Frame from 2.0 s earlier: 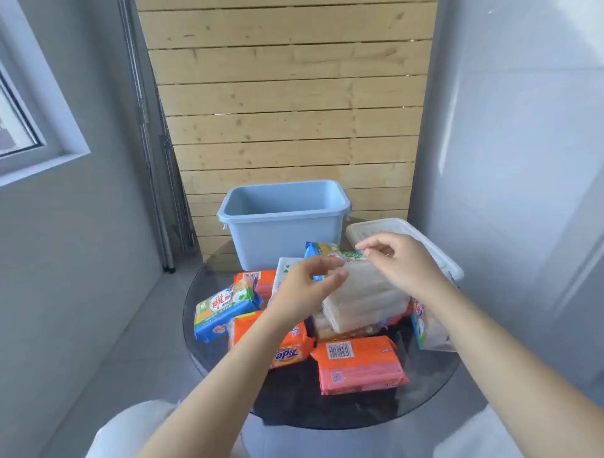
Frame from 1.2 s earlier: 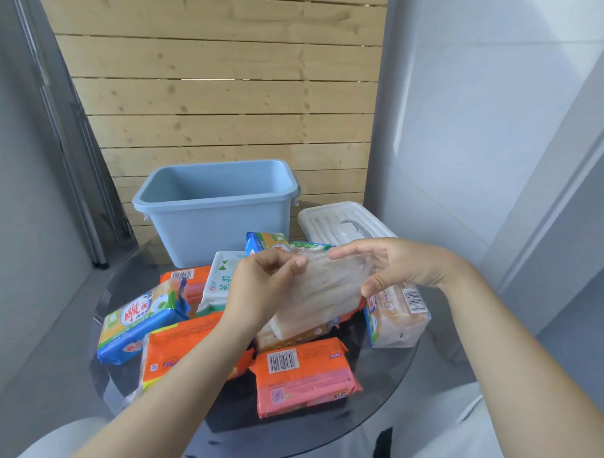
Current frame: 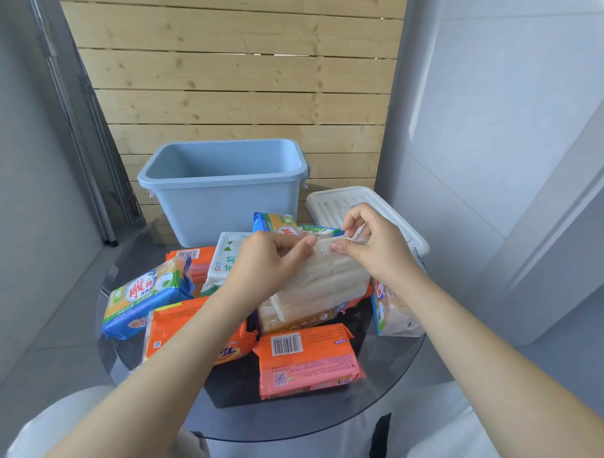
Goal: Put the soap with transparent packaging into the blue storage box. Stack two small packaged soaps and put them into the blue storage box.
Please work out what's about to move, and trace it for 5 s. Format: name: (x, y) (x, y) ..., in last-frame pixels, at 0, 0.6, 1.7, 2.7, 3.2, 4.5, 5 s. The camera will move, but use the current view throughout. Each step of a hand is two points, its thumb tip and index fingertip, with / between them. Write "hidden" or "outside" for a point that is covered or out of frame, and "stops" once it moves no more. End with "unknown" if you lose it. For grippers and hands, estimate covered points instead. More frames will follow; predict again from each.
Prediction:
clear-wrapped white soap pack: (319, 280) (318, 282) (252, 160) (219, 188) (217, 191) (212, 174) (212, 174)
blue and yellow packaged soap: (276, 225) (276, 225) (276, 225) (276, 225) (276, 225) (276, 225) (262, 235)
left hand: (321, 239)/(315, 249) (313, 274)/(313, 252) (239, 137)/(253, 134) (212, 187)/(216, 176) (207, 187)/(207, 178) (238, 237)/(234, 223) (239, 238)/(222, 251)
right hand: (330, 243)/(344, 234) (324, 250)/(323, 249) (271, 133)/(266, 128) (226, 186)/(224, 178) (230, 183)/(226, 179) (277, 240)/(265, 228) (265, 250)/(276, 245)

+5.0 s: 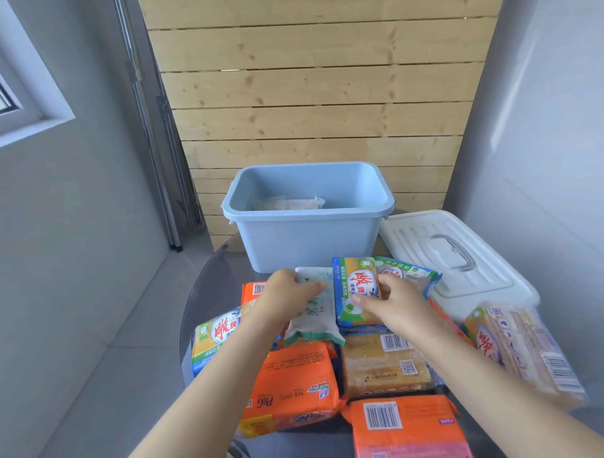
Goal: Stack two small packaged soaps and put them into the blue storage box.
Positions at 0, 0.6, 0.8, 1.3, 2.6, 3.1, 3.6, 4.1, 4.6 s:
small white and green soap: (314, 306) (319, 294) (318, 288) (331, 317) (295, 272) (289, 277) (300, 297) (320, 288) (316, 179)
blue and yellow packaged soap: (359, 292) (368, 277) (389, 266) (394, 309) (392, 350) stops
small white soap with rose print: hidden hidden (359, 305) (359, 305) (345, 296) (364, 251) (339, 267) (322, 247) (320, 152)
left hand: (321, 280)/(304, 294) (323, 279)/(313, 250) (317, 280)/(317, 261) (327, 303)/(333, 285) (291, 250)/(288, 254) (285, 252)/(289, 256) (300, 235)/(336, 259) (304, 238)/(315, 231) (310, 132)/(309, 147)
right hand: (349, 295)/(358, 287) (369, 275)/(379, 255) (393, 262)/(395, 240) (388, 282)/(382, 280) (326, 306)/(343, 277) (350, 261)/(358, 215) (331, 295)/(315, 239) (343, 243)/(334, 227) (334, 144)/(336, 142)

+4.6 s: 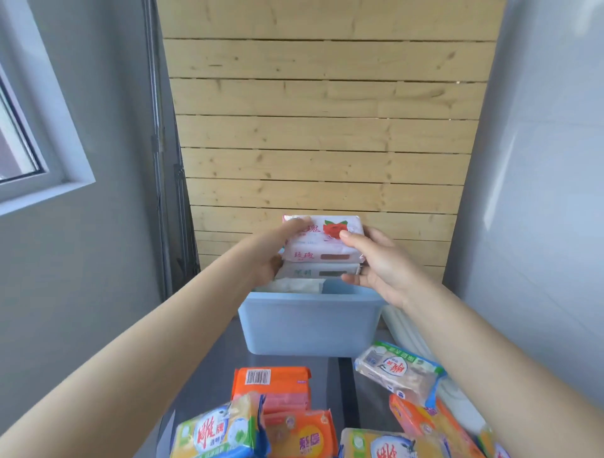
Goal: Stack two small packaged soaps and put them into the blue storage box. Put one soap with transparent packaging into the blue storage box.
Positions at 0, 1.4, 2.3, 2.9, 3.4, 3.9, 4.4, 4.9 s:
small white and green soap: (319, 270) (341, 299) hidden hidden hidden hidden hidden hidden
blue and yellow packaged soap: (392, 447) (392, 447) (392, 447) (392, 447) outside (392, 442) (398, 445) (396, 444)
small white soap with rose print: (323, 238) (341, 282) (344, 292) (342, 283) stops
left hand: (314, 220)/(313, 232) (331, 282)/(328, 267) (329, 277)/(333, 276) (350, 312)/(362, 311) outside/(383, 420) outside/(383, 404) outside/(403, 411) (430, 392)/(423, 333)
right hand: (337, 233)/(338, 228) (350, 294)/(335, 266) (346, 288)/(350, 280) (370, 320)/(360, 304) outside/(369, 414) (429, 432)/(427, 385) outside/(508, 394) (437, 429)/(438, 345)

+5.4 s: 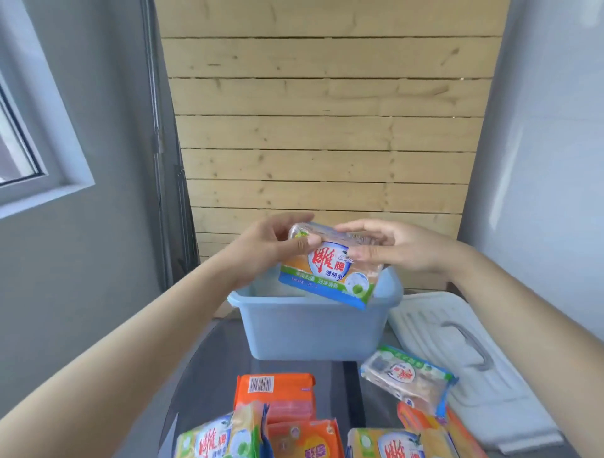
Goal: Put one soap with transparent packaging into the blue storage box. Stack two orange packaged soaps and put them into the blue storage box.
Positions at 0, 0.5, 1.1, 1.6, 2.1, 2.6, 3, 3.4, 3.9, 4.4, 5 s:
clear-wrapped tan soap twin pack: (332, 265) (287, 278) (288, 293) hidden hidden hidden hidden hidden (290, 289) stops
orange Tide soap twin pack: outside outside outside outside outside outside (296, 433) (333, 267) (351, 283) (346, 297) (347, 306)
left hand: (319, 241)/(316, 218) (283, 273)/(280, 261) (281, 274)/(287, 286) (266, 277)/(279, 272) outside/(281, 446) outside outside/(292, 387) (317, 278)/(330, 233) (332, 290)/(345, 262) (332, 300)/(344, 291) (324, 306)/(330, 302)
right hand: (345, 256)/(329, 230) (296, 278)/(289, 263) (298, 284)/(286, 283) (294, 285)/(280, 279) outside outside outside/(284, 401) (347, 279)/(328, 240) (354, 286)/(338, 273) (350, 295)/(335, 291) (353, 298)/(343, 303)

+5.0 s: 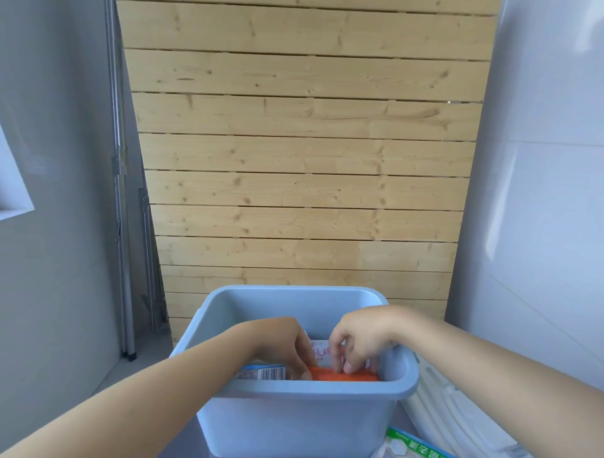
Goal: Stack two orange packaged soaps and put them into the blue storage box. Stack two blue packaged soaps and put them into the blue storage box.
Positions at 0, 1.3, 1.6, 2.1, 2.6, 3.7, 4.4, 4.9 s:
blue and yellow packaged soap: outside outside outside outside outside outside (328, 354) (269, 301)
amber soap with blue-edged wrapper: outside outside outside outside outside outside (338, 436) (272, 338)
left hand: (311, 377)/(319, 369) (320, 368)/(301, 352) (322, 332)/(307, 342) (336, 439)/(342, 427) outside outside (296, 438)/(323, 317) (252, 334)/(270, 278)
right hand: (350, 366)/(336, 372) (323, 380)/(340, 359) (309, 354)/(320, 339) (365, 439)/(358, 423) outside outside (367, 456)/(337, 337) (282, 338)/(277, 291)

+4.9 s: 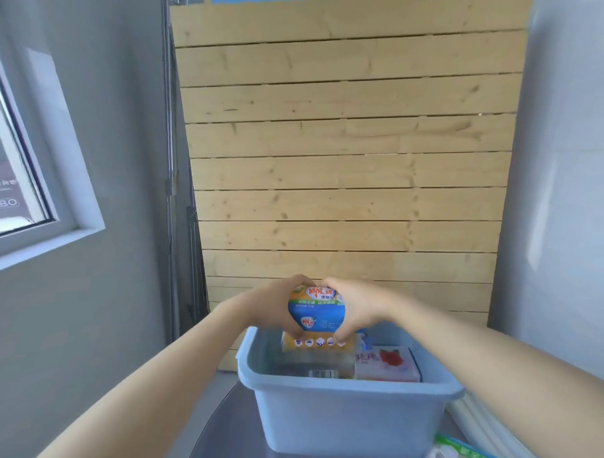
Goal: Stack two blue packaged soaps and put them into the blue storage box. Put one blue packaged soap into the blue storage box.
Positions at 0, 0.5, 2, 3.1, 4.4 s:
blue and yellow packaged soap: (317, 308) (315, 324) (308, 320) stops
amber soap with blue-edged wrapper: (321, 342) (312, 354) stops
left hand: (304, 337)/(317, 286) (302, 346)/(310, 293) (302, 333)/(298, 308) outside (454, 454)/(435, 448)
right hand: (332, 341)/(324, 299) (322, 352)/(311, 293) (332, 335)/(326, 313) outside outside

